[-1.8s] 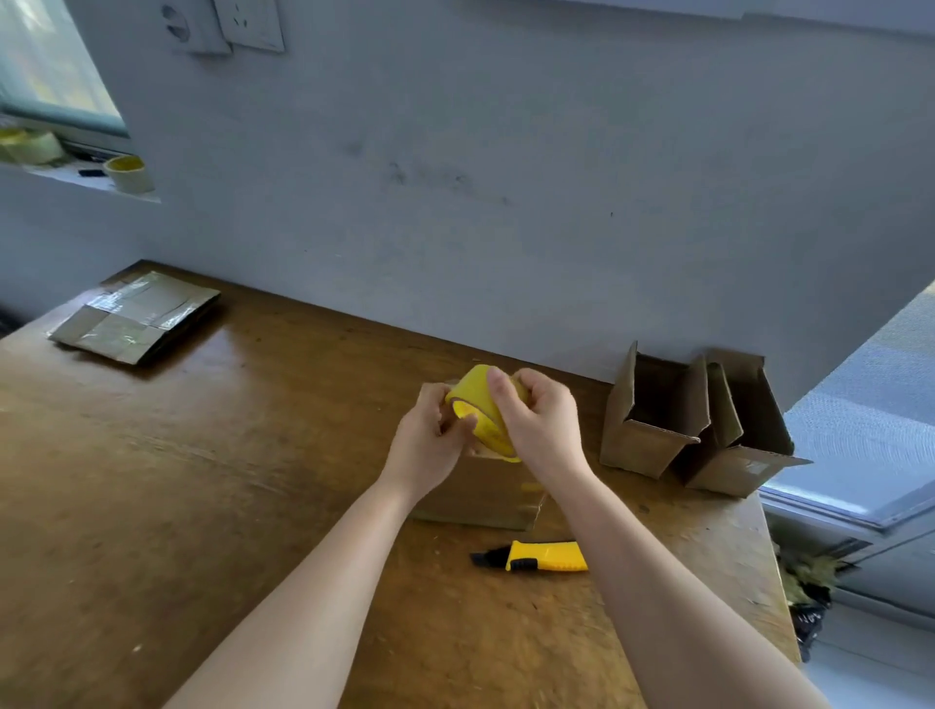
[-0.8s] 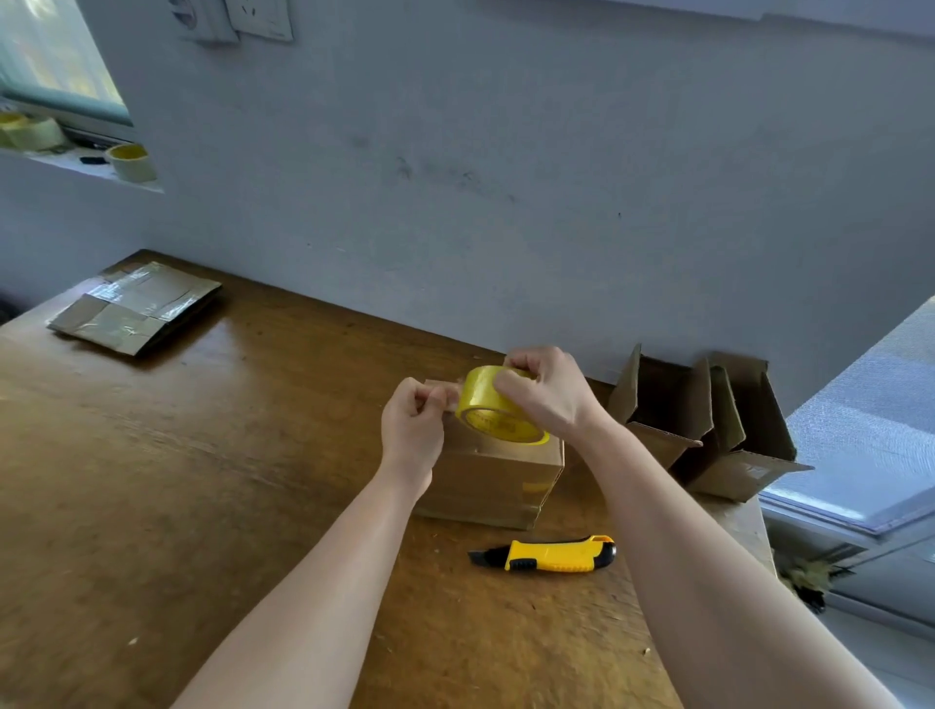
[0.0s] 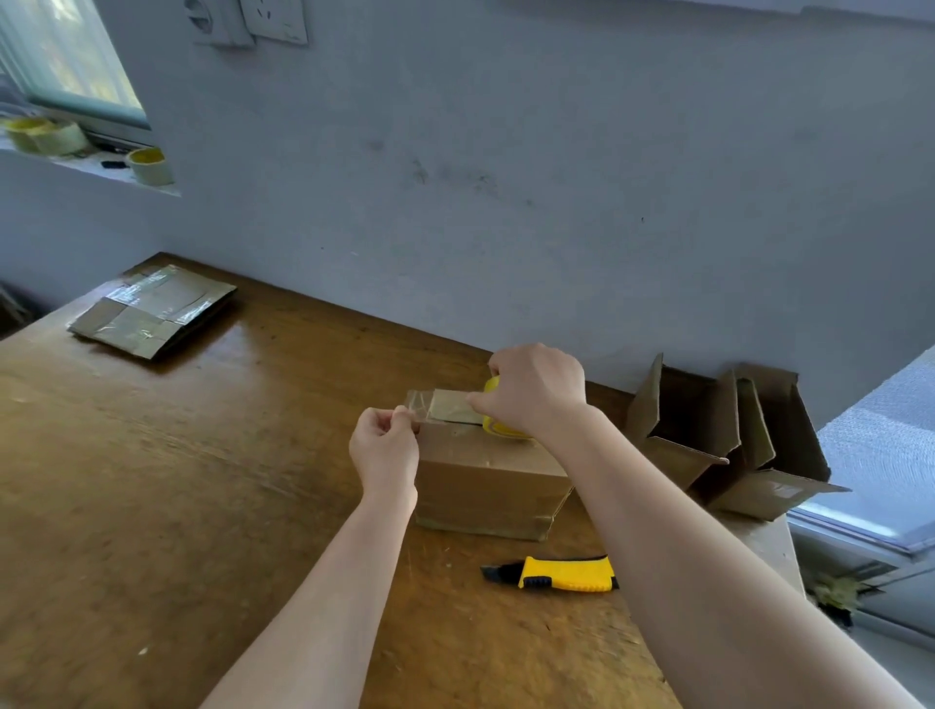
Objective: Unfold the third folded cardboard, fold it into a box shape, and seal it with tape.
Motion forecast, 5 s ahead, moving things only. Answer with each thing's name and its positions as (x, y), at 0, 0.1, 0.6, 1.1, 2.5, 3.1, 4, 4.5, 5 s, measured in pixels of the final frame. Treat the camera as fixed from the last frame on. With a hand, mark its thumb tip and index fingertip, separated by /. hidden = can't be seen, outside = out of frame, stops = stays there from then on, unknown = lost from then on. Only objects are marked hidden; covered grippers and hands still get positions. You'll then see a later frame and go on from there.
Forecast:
yellow tape roll: (504, 409) (501, 409) (508, 408) (514, 411) (589, 432) (648, 466) (615, 492) (649, 503) (638, 511)
brown cardboard box: (489, 468) (489, 468) (489, 468) (489, 468) (508, 470) (516, 474) (485, 475) (492, 472) (495, 471)
left hand: (398, 408)/(408, 419) (396, 411)/(406, 421) (398, 423)/(405, 430) (415, 421)/(381, 403) (452, 394)/(459, 390) (462, 399)/(468, 389) (441, 386)/(456, 385) stops
right hand: (475, 385)/(496, 378) (475, 387)/(494, 383) (485, 387)/(488, 390) (489, 391)/(492, 395) (560, 390)/(590, 416) (591, 406)/(648, 435) (572, 432)/(618, 456) (579, 424)/(637, 460) (582, 440)/(641, 484)

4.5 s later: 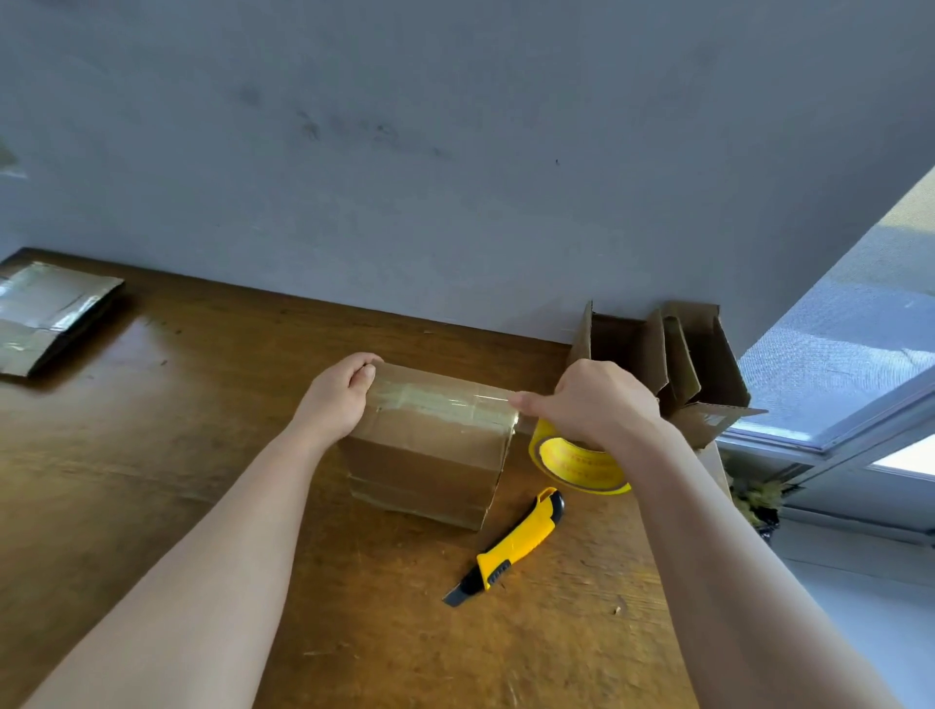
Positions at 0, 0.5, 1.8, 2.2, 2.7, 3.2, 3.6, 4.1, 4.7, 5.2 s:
yellow tape roll: (581, 456) (574, 463) (553, 497) (483, 529) (421, 497) (428, 519) (413, 512) (407, 524) (395, 530) (376, 529)
yellow utility knife: (511, 545) (511, 545) (511, 545) (511, 545) (511, 545) (511, 545) (511, 545) (511, 545) (510, 559) (494, 507)
brown cardboard box: (430, 446) (433, 444) (418, 452) (397, 451) (361, 416) (361, 410) (368, 406) (359, 414) stops
left hand: (365, 360)/(379, 355) (368, 361)/(381, 358) (483, 446)/(474, 388) (388, 387)/(368, 351) (406, 384)/(371, 340) (418, 403)/(374, 343) (406, 433)/(389, 344) (378, 457)/(379, 462) (391, 474)/(395, 466) (377, 460)/(369, 456)
right hand: (507, 387)/(567, 415) (513, 402)/(574, 437) (504, 418)/(558, 455) (457, 434)/(504, 476) (433, 458)/(423, 476) (407, 452)/(423, 481) (395, 492)/(416, 478) (393, 496)/(404, 485) (522, 543)/(499, 522) (498, 514)/(491, 493)

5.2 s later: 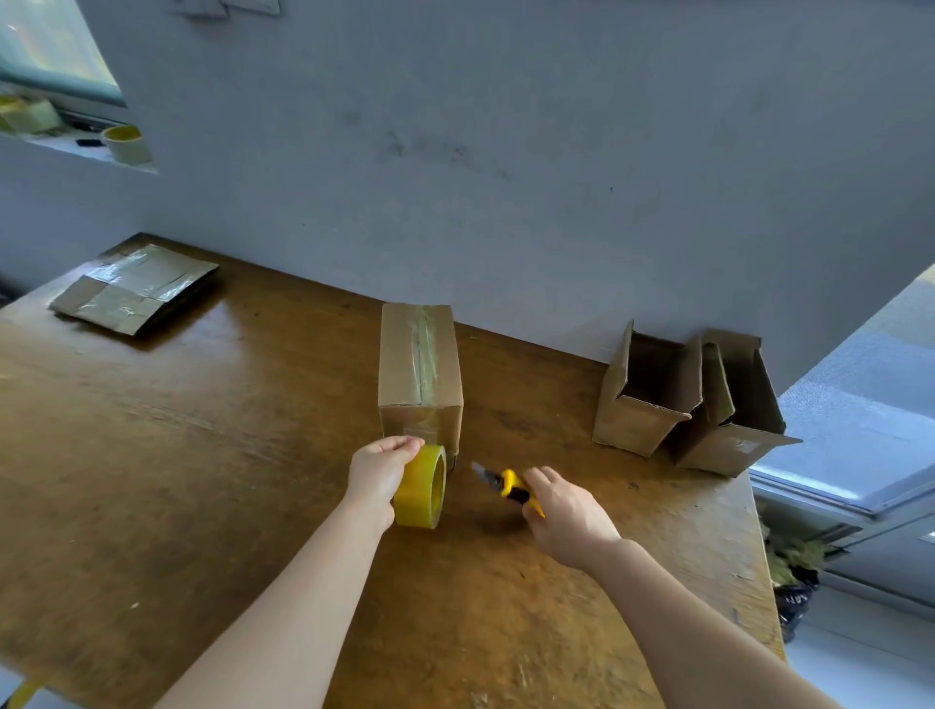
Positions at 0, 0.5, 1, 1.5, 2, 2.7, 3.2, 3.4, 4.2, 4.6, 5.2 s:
yellow tape roll: (419, 487) (410, 491) (400, 489) (374, 507) (349, 502) (370, 529) stops
yellow utility knife: (523, 494) (486, 456) (486, 440) (523, 483) (488, 550) stops
brown cardboard box: (421, 377) (421, 377) (421, 377) (421, 377) (421, 377) (421, 377) (421, 386) (427, 383) (421, 382) (441, 394) (468, 397)
left hand: (421, 436)/(413, 434) (408, 435)/(406, 437) (409, 431)/(416, 436) (392, 452)/(391, 455) (386, 497)/(400, 478) (407, 545)/(438, 490) (410, 416)/(409, 360) (408, 414)/(410, 364) (403, 416)/(391, 358) (390, 430)/(376, 395) (447, 400)/(427, 385)
right hand: (525, 504)/(520, 484) (444, 434)/(466, 430) (452, 425)/(463, 419) (475, 477)/(501, 478) (458, 560)/(475, 529) (457, 549)/(479, 524) (406, 411)/(456, 361) (416, 415)/(460, 364) (472, 418)/(480, 394) (479, 379)/(498, 389) (484, 382)/(486, 370)

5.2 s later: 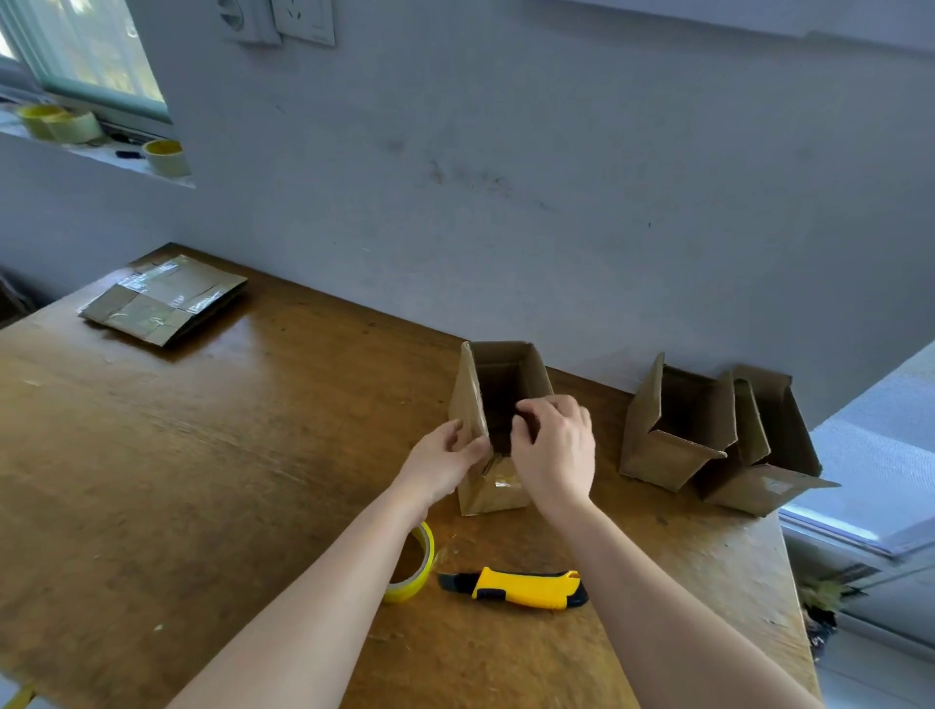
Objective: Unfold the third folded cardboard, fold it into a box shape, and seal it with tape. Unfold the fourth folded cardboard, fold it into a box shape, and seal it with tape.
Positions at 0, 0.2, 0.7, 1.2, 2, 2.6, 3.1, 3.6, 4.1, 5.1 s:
brown cardboard box: (498, 424) (513, 423) (578, 386) (601, 392) stops
small folding cardboard box: (164, 298) (164, 298) (164, 298) (164, 298) (164, 298) (164, 298) (164, 298) (164, 298) (167, 310) (229, 431)
left hand: (485, 429)/(461, 412) (504, 421)/(473, 415) (553, 381)/(542, 363) (594, 375)/(570, 364) (253, 421)/(247, 403) outside outside/(4, 364) (93, 321)/(95, 292) (100, 309)/(109, 313) (139, 448)/(142, 447)
right hand: (522, 413)/(523, 400) (558, 415)/(578, 387) (630, 390)/(635, 375) (655, 395)/(661, 386) (404, 422)/(415, 381) (112, 433)/(137, 395) (106, 372)/(134, 350) (146, 339)/(183, 327) (173, 328)/(199, 326) (277, 471)/(254, 500)

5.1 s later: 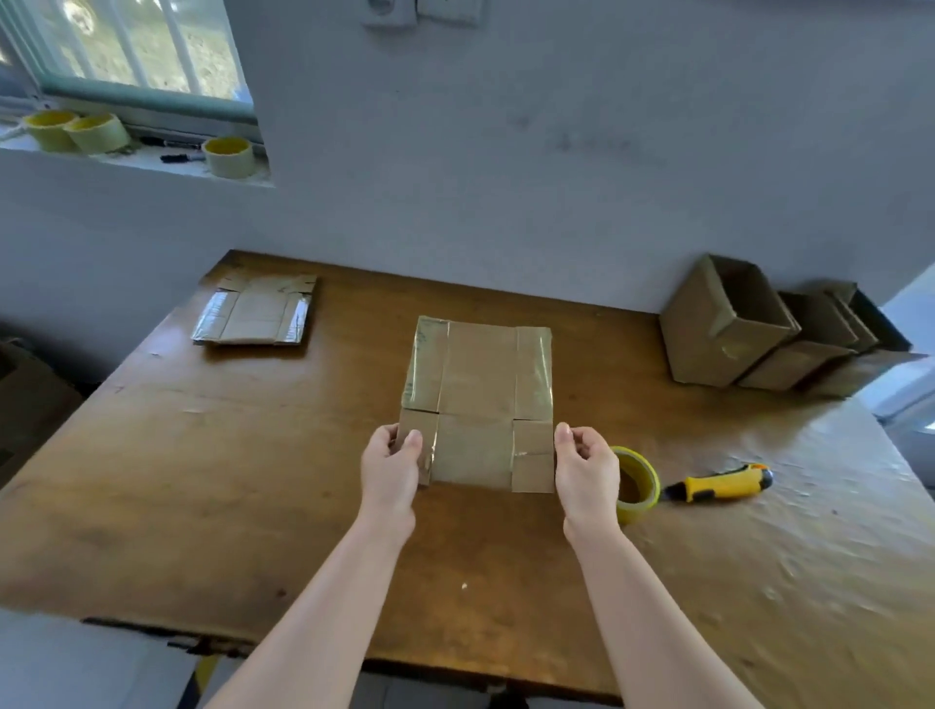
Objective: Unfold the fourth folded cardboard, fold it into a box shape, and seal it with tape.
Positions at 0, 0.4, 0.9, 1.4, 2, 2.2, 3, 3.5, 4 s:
small folding cardboard box: (478, 405) (578, 404) (695, 406) (748, 376) (692, 384) (677, 378) (676, 376) (666, 381) (660, 379)
left hand: (414, 434)/(422, 432) (520, 434)/(528, 432) (648, 429)/(645, 428) (772, 401)/(748, 399) (648, 362)/(663, 374) (634, 356)/(621, 359) (640, 381)/(629, 317) (635, 387)/(624, 351) (614, 372)/(611, 354)
right hand: (567, 424)/(555, 451) (664, 415)/(642, 426) (769, 409)/(759, 388) (760, 389)/(764, 374) (733, 368)/(729, 339) (718, 372)/(712, 342) (698, 383)/(712, 321) (690, 394)/(680, 355) (679, 377)/(669, 359)

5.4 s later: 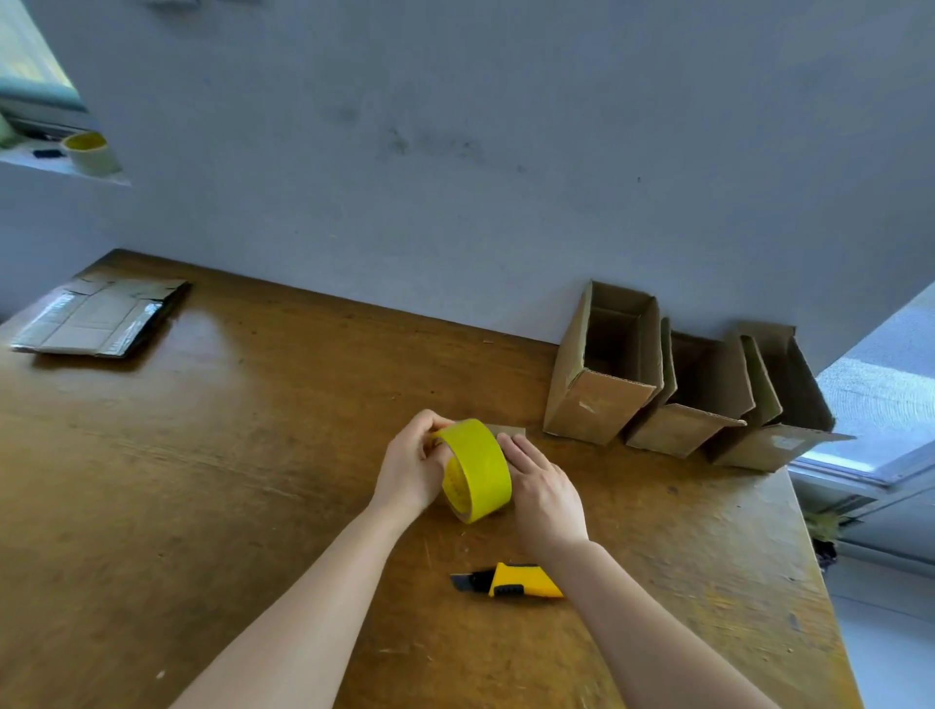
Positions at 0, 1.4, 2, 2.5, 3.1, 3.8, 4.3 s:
yellow tape roll: (472, 469) (457, 433) (485, 434) (468, 433) (465, 431) (464, 430) (472, 427)
small folding cardboard box: (508, 446) (463, 474) (463, 474) (463, 474) (463, 474) (465, 470) (476, 471)
left hand: (452, 441)/(458, 434) (429, 420)/(438, 424) (411, 425)/(423, 431) (375, 436)/(385, 442) (396, 450)/(405, 449) (409, 424)/(423, 421) (422, 415)/(441, 415)
right hand: (502, 484)/(487, 433) (440, 414)/(463, 431) (479, 403)/(506, 434) (440, 392)/(463, 400) (445, 398)/(476, 426) (443, 398)/(473, 425) (458, 392)/(478, 428)

